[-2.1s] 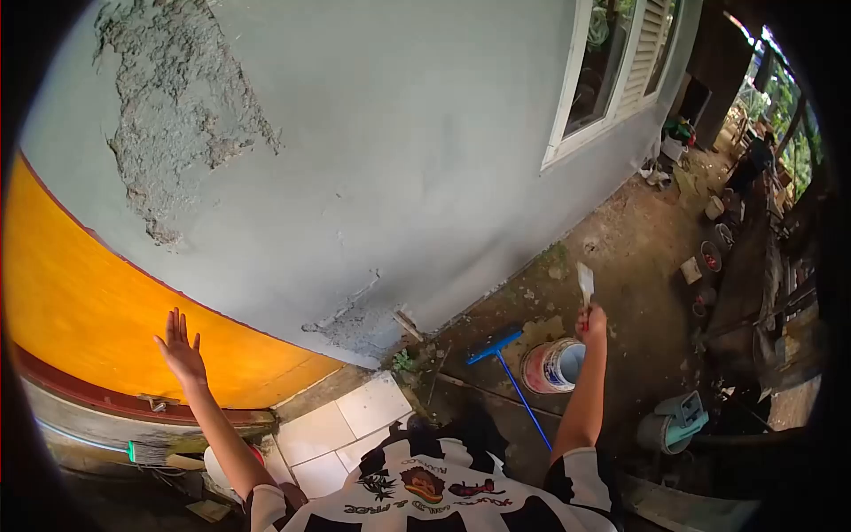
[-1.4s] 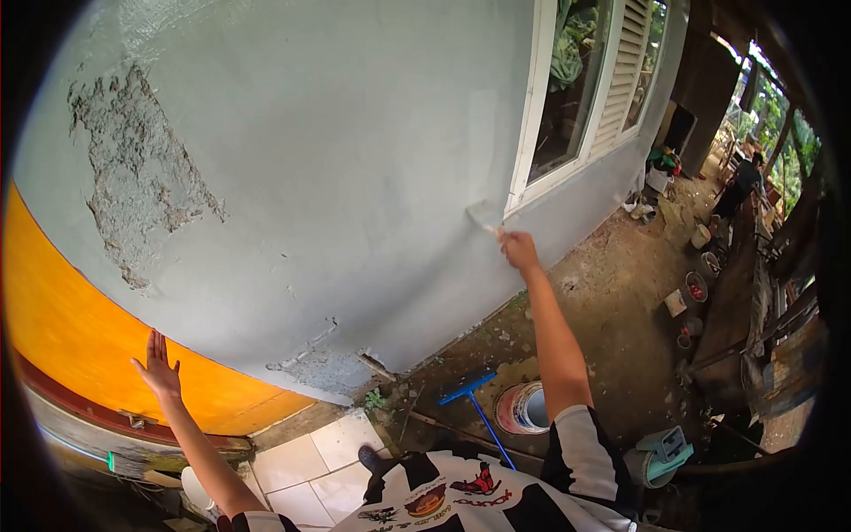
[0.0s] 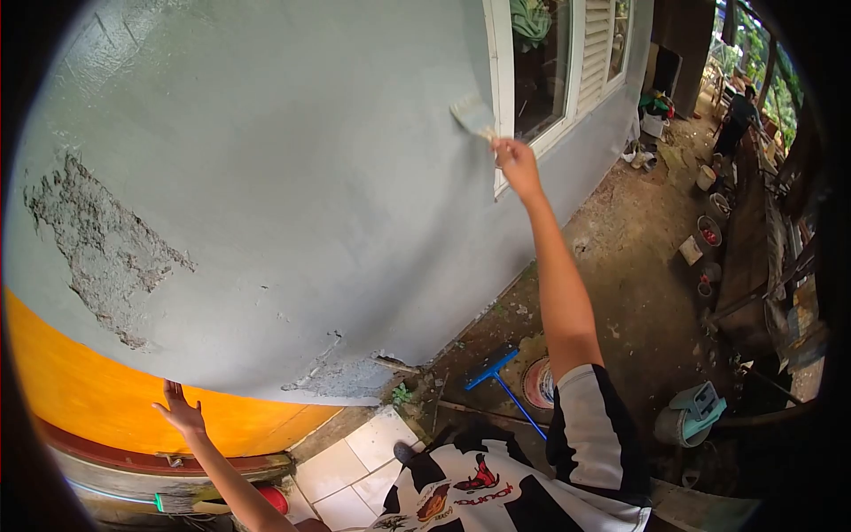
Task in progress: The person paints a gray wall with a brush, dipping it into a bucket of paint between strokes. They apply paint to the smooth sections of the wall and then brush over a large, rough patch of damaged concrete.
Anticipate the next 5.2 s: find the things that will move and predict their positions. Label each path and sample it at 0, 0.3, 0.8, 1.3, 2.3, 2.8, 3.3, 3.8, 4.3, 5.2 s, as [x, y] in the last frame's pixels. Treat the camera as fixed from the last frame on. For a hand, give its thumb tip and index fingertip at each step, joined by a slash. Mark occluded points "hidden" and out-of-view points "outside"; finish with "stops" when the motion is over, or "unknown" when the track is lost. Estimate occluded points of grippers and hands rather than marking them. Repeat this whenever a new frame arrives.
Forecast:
wide paintbrush with pale handle: [480, 128] [480, 242] [440, 108] [473, 158] [468, 148] [489, 222] [490, 234] [456, 36] [461, 234] [425, 264]
right hand: [497, 141]/[493, 153] [488, 249]/[494, 256] [458, 123]/[453, 140] [486, 165]/[494, 177] [487, 167]/[485, 178] [498, 228]/[503, 233] [499, 242]/[499, 247] [484, 55]/[482, 66] [470, 241]/[472, 248] [430, 270]/[438, 279]

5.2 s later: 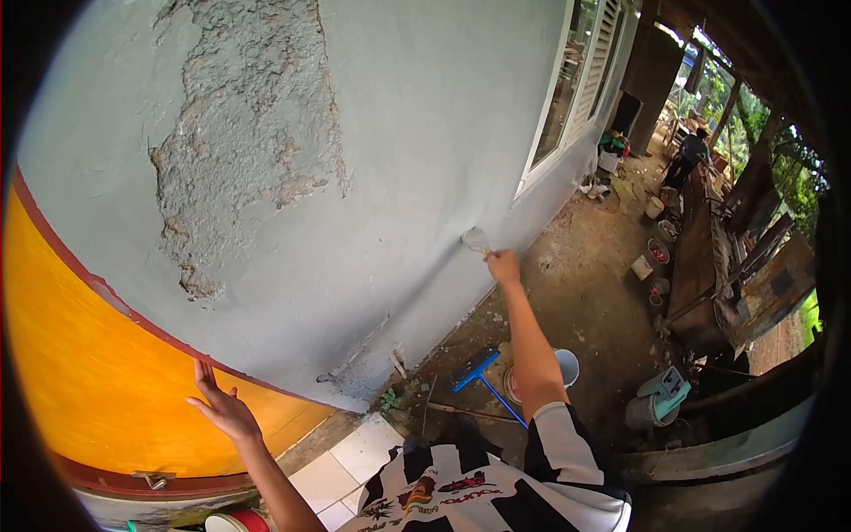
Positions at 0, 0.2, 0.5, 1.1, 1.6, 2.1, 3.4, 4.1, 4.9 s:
wide paintbrush with pale handle: [480, 246] [493, 160] [474, 172] [488, 132] [451, 276] [460, 241] [519, 163] [542, 153] [551, 146]
right hand: [487, 250]/[489, 260] [509, 166]/[514, 179] [491, 191]/[481, 200] [510, 149]/[508, 160] [460, 283]/[465, 289] [472, 253]/[468, 260] [530, 179]/[523, 187] [552, 167]/[551, 174] [561, 157]/[558, 163]

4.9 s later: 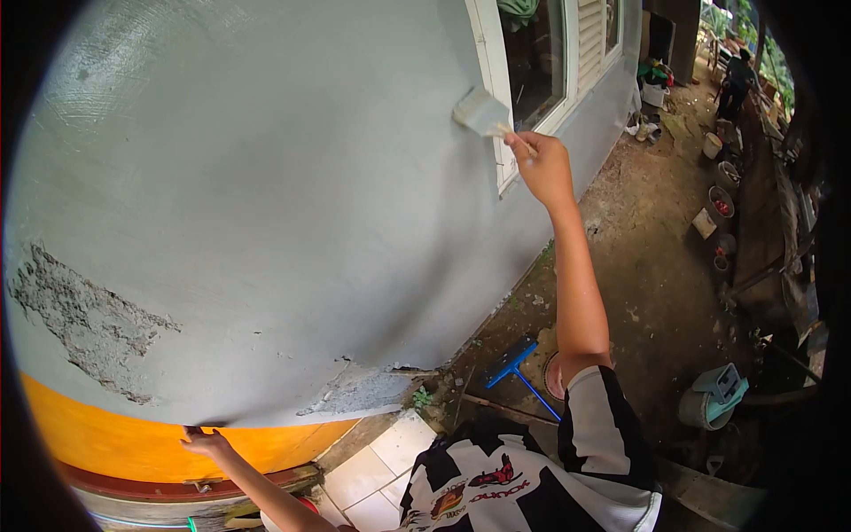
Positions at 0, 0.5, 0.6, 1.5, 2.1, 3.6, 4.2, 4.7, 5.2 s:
wide paintbrush with pale handle: [492, 124] [487, 238] [478, 212] [412, 129] [431, 303] [356, 365] [207, 365] [267, 383] [423, 370]
right hand: [510, 141]/[512, 148] [497, 248]/[502, 254] [488, 220]/[498, 232] [433, 149]/[445, 153] [439, 311]/[446, 319] [365, 381]/[376, 382] [225, 393]/[237, 385] [280, 404]/[289, 404] [433, 385]/[437, 386]

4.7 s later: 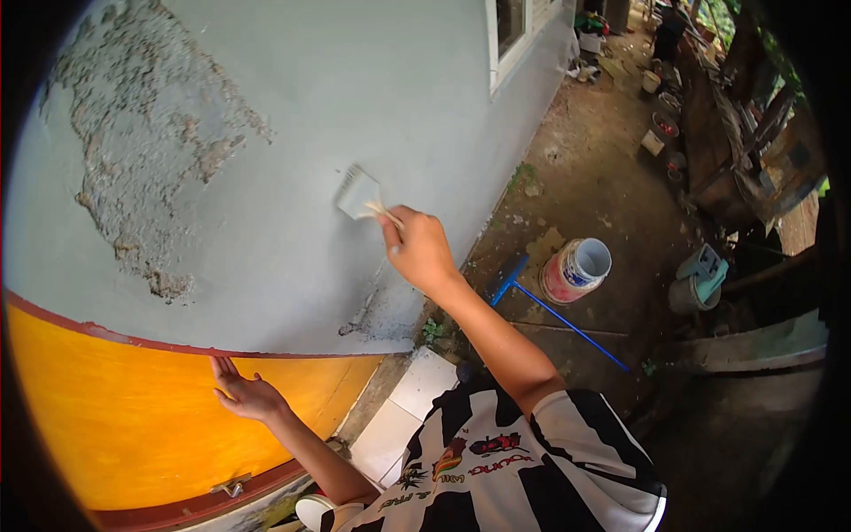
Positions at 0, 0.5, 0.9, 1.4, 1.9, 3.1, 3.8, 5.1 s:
wide paintbrush with pale handle: [367, 202] [464, 241] [594, 262] [597, 253] [585, 262] hidden hidden [595, 263]
left hand: [213, 394]/[212, 358] [205, 393]/[209, 357] [201, 376]/[208, 346] [197, 384]/[209, 348] [204, 381]/[212, 346] [201, 382]/[204, 357] [201, 381]/[206, 354] [211, 388]/[211, 356]
right hand: [385, 221]/[391, 225] [477, 252]/[479, 255] [593, 270]/[594, 272] [600, 256]/[598, 263] [586, 259]/[585, 267] [593, 257]/[596, 259] [585, 261]/[589, 264] [600, 264]/[599, 272]

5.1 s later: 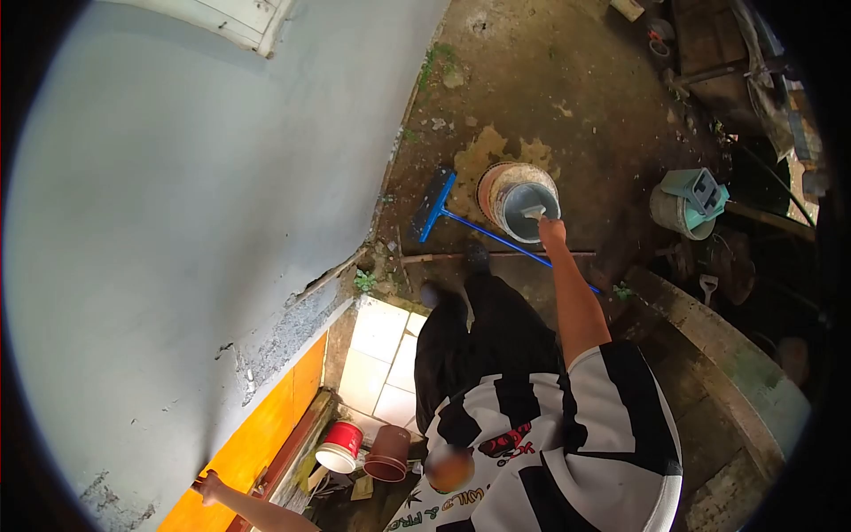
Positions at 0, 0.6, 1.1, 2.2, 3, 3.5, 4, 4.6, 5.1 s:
wide paintbrush with pale handle: [536, 213] [522, 218] [524, 222] [530, 230] [545, 239] [506, 227] [330, 199] [340, 157] [363, 215]
right hand: [543, 215]/[542, 226] [529, 222]/[531, 231] [533, 224]/[539, 230] [539, 231]/[548, 231] [545, 256]/[544, 259] [511, 236]/[502, 243] [346, 206]/[346, 210] [354, 159]/[365, 159] [370, 215]/[377, 222]

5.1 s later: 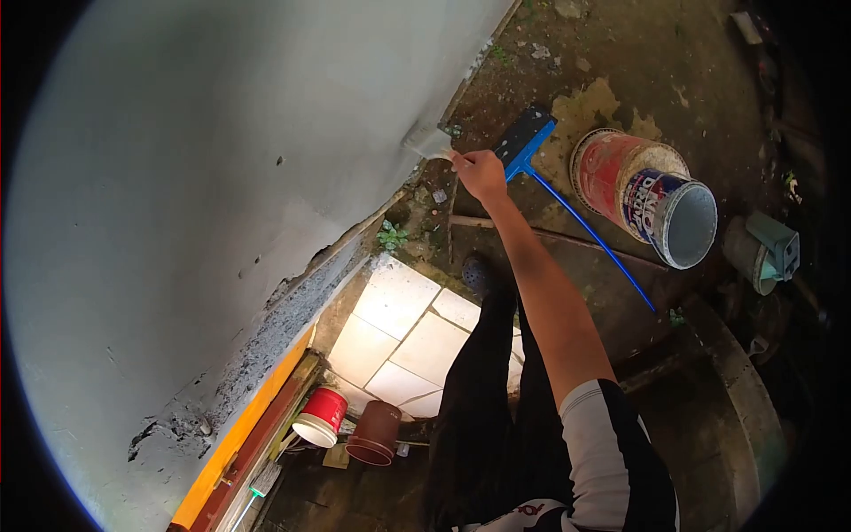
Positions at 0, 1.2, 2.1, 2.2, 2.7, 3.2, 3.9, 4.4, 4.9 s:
wide paintbrush with pale handle: [437, 146] [402, 190] [283, 297] [338, 277] [376, 225] [387, 226] [382, 240] [365, 235] [420, 250]
left hand: outside/[148, 524] outside/[151, 521] [164, 511]/[156, 516] [168, 509]/[157, 526] outside/[153, 524] outside/[154, 519] outside/[148, 517] outside/[151, 514] outside/[153, 531]
right hand: [452, 150]/[459, 165] [370, 187]/[370, 203] [316, 319]/[326, 325] [353, 290]/[360, 302] [383, 239]/[386, 236] [401, 233]/[409, 243] [396, 244]/[404, 254] [384, 257]/[379, 267] [435, 257]/[422, 273]

